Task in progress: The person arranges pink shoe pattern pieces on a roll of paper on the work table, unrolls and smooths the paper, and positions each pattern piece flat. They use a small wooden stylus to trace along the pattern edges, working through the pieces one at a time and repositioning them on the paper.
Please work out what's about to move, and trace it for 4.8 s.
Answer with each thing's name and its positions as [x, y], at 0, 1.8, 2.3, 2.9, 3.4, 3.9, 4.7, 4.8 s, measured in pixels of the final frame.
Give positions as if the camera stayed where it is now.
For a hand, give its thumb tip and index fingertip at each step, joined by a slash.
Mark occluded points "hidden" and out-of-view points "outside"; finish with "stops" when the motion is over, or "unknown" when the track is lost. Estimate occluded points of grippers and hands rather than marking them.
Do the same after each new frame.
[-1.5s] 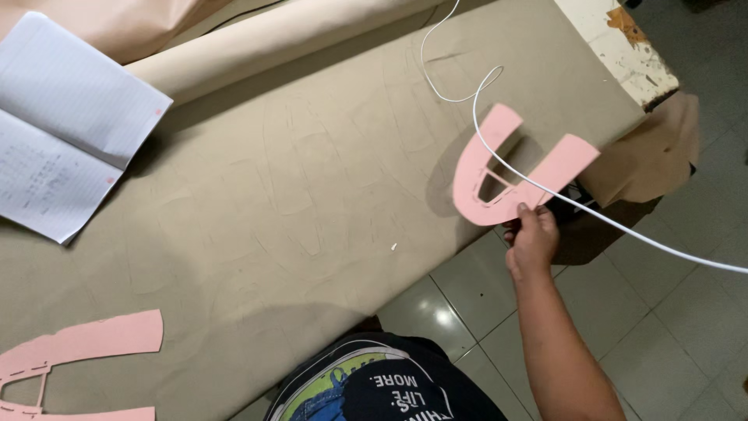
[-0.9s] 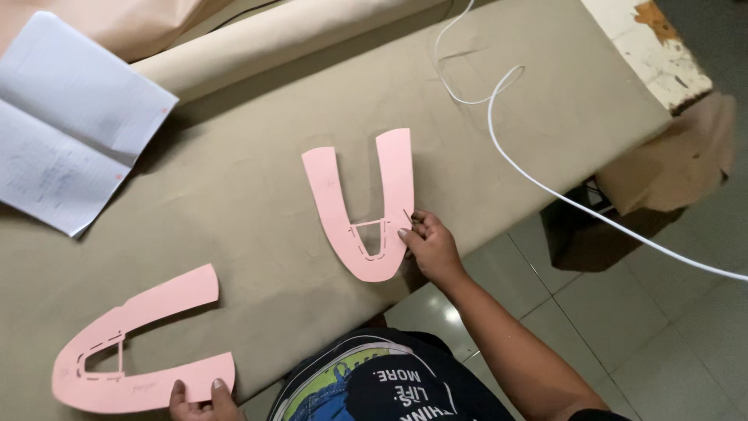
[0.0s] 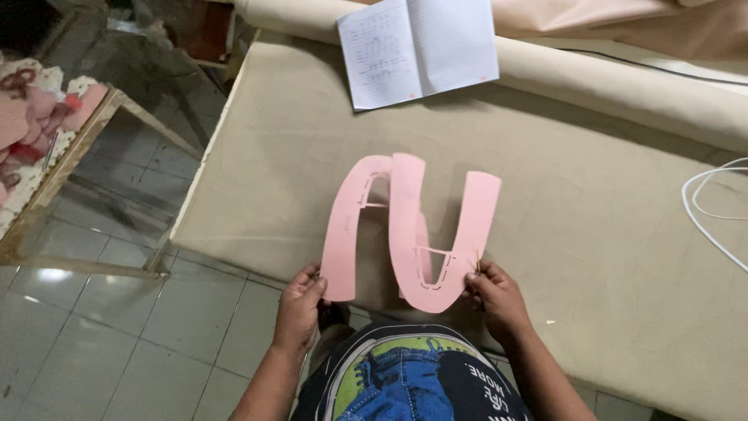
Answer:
pink U-shaped shoe pattern: [438, 237] [318, 141] [309, 134] [336, 144] [365, 177] stops
pink U-shaped shoe pattern: [365, 220] [354, 139] stops
stack of pink shoe patterns: hidden hidden hidden outside [301, 192] [444, 284] [426, 198] [426, 196]
pink U-shaped shoe pattern: hidden hidden hidden hidden [288, 184] [442, 285] [521, 287] [521, 297]
small wooden stylus: [478, 264] hidden [351, 175] [381, 186] [429, 266] [488, 367] [531, 375] [530, 381]
left hand: [325, 278]/[329, 261] [62, 194]/[72, 200] unknown
right hand: [472, 273]/[468, 267] [353, 185]/[358, 193] [343, 171]/[353, 171] [370, 188]/[378, 191] [412, 286]/[412, 282] [466, 365]/[474, 358] [516, 374]/[514, 372] [516, 386]/[517, 380]

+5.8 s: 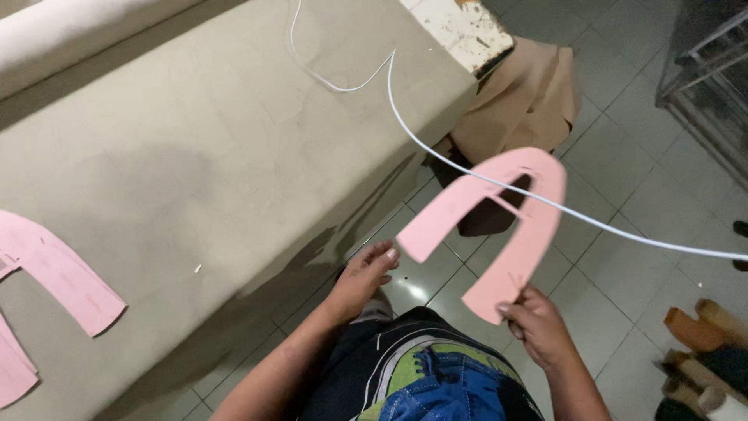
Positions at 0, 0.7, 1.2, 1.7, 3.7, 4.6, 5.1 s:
pink U-shaped shoe pattern: [497, 222] [376, 154] [254, 169] [269, 151] [269, 151] [269, 151] [115, 141]
roll of beige paper: [199, 175] [199, 175] [231, 132] [241, 139] [239, 144] [209, 153] [210, 146]
small wooden stylus: [518, 292] hidden hidden hidden hidden [482, 52] [485, 54]
left hand: [389, 255]/[391, 246] [333, 204]/[328, 198] [260, 231]/[234, 241] [427, 191]/[393, 165] [118, 54]/outside [236, 142]/[217, 138] [141, 167]/[96, 197]
right hand: [502, 306]/[500, 291] [437, 181]/[432, 177] [444, 135]/[446, 139] [439, 153]/[429, 157] [469, 77]/[477, 67] [471, 76]/[481, 68] [474, 76]/[482, 70]

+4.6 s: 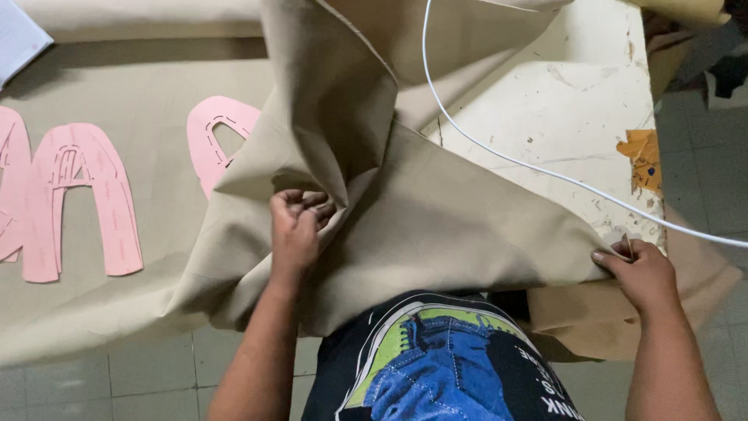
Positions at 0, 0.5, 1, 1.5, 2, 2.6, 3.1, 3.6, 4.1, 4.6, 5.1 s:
pink U-shaped shoe pattern: [222, 138] [222, 135] [129, 103] [455, 254] [588, 217] [667, 228] [642, 242] [639, 274] [662, 289] [567, 283] [582, 264]
roll of beige paper: [292, 181] [292, 186] [315, 194] [324, 213] [330, 210] [326, 199] [313, 194] stops
small wooden stylus: [628, 244] [630, 248] [621, 245] hidden hidden outside hidden hidden hidden hidden hidden
left hand: [311, 206]/[301, 186] [234, 157]/[186, 163] [47, 192]/[56, 198] [405, 267]/[409, 265] [423, 252]/[414, 222] [382, 197]/[371, 165] [386, 194]/[373, 163] [392, 194]/[377, 161] [393, 197]/[383, 172] [399, 198]/[390, 169] [397, 196]/[388, 165]
right hand: [595, 259]/[614, 254] [598, 260]/[614, 257] [588, 251]/[601, 249] [607, 256]/[616, 247] [650, 266]/[654, 261] [731, 303]/[730, 301] [734, 306]/[747, 298] outside [678, 370]/[695, 375] [497, 274]/[524, 232] [576, 240]/[590, 232]

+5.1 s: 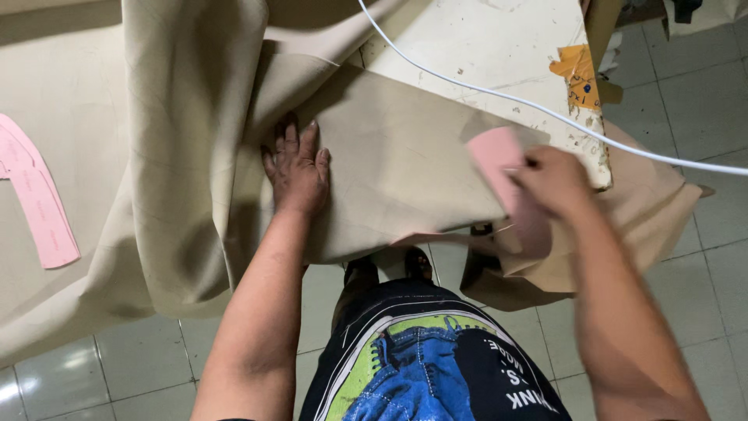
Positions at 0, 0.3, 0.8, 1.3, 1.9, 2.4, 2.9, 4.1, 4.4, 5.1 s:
pink U-shaped shoe pattern: [508, 193] [635, 248] [663, 159] [514, 239] [465, 171] [447, 175] [401, 210] [387, 124] [440, 127] [437, 129]
roll of beige paper: [234, 164] [234, 164] [234, 164] [246, 164] [234, 168] [234, 175] [251, 171] [260, 132] [260, 132] [279, 108]
small wooden stylus: hidden hidden hidden hidden hidden [613, 261] hidden hidden [520, 77] [528, 162]
thin white cable: [444, 80] [444, 80] [444, 80] [444, 80] [444, 80] [444, 80] [444, 80] outside outside outside
left hand: [325, 153]/[312, 122] [320, 150]/[305, 122] [325, 155]/[308, 123] [404, 239]/[376, 184] [381, 214]/[345, 175] [389, 237]/[360, 200] [408, 297]/[396, 282] [334, 187]/[333, 167] [376, 161]/[371, 141] outside
right hand: [506, 172]/[521, 163] [693, 203]/[686, 184] outside/[737, 211] [642, 294]/[624, 276] [599, 246]/[590, 234] [565, 242]/[560, 228] [501, 246]/[489, 231] outside [490, 85]/[514, 71] [460, 112]/[517, 73]

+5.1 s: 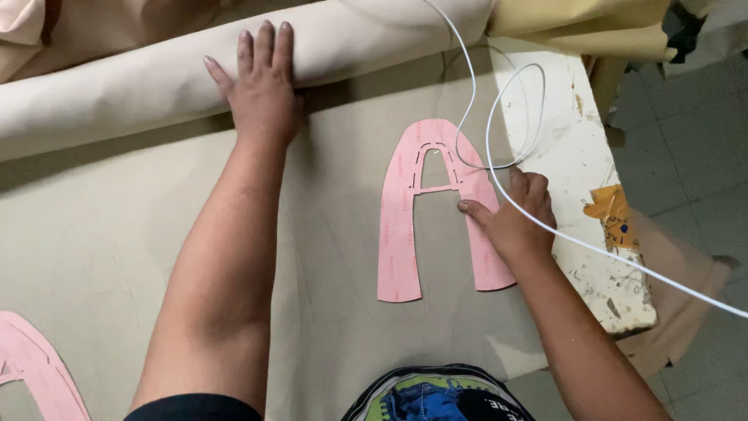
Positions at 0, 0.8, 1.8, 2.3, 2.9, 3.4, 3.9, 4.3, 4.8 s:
pink U-shaped shoe pattern: [438, 208] [437, 218] [441, 234] [408, 254] [409, 254] [407, 242] [435, 196] [429, 185] [431, 181]
roll of beige paper: [280, 222] [284, 217] [256, 235] stops
small wooden stylus: [535, 251] [549, 327] hidden hidden hidden hidden hidden hidden [524, 218]
thin white cable: [491, 134] [491, 134] [491, 134] [491, 134] [654, 65] [513, 149] stops
left hand: [305, 100]/[285, 32] [301, 91]/[285, 57] [315, 147]/[293, 98] [367, 302]/[344, 270] [367, 305]/[349, 280] [366, 302]/[355, 277] [407, 302]/[383, 268] [397, 295]/[378, 267] [375, 299]/[364, 278]
right hand: [463, 209]/[517, 168] [523, 332]/[551, 328] [483, 313]/[522, 288] [471, 300]/[498, 305] [499, 53]/[497, 76] [500, 215]/[503, 211] [501, 242]/[516, 229] [495, 240]/[511, 226] [504, 238]/[513, 226]

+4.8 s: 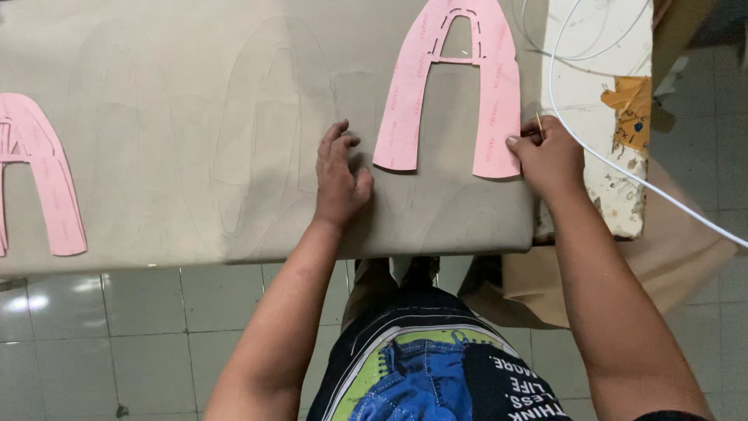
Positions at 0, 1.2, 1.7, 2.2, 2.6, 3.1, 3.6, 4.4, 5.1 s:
stack of pink shoe patterns: [26, 173] [26, 173] [26, 173] [26, 173] [26, 173] [26, 173] [26, 173] [46, 187] [31, 186]
pink U-shaped shoe pattern: [453, 82] [457, 93] [455, 90] [451, 89] [450, 88] [416, 120] [220, 94] [167, 90] [167, 90]
small wooden stylus: [539, 124] [541, 134] [544, 134] hidden hidden hidden [308, 136] [310, 126] [308, 125]
left hand: [361, 171]/[355, 143] [383, 180]/[373, 160] [383, 178]/[374, 159] [366, 178]/[358, 155] [381, 180]/[367, 159] [340, 182]/[316, 156] [141, 253]/[123, 247] outside outside
right hand: [511, 141]/[525, 134] [509, 155]/[526, 151] [511, 150]/[523, 145] [511, 145]/[521, 142] [510, 145]/[521, 142] [464, 186]/[463, 183] [295, 161]/[292, 154] [306, 128]/[305, 115] [309, 127]/[310, 117]

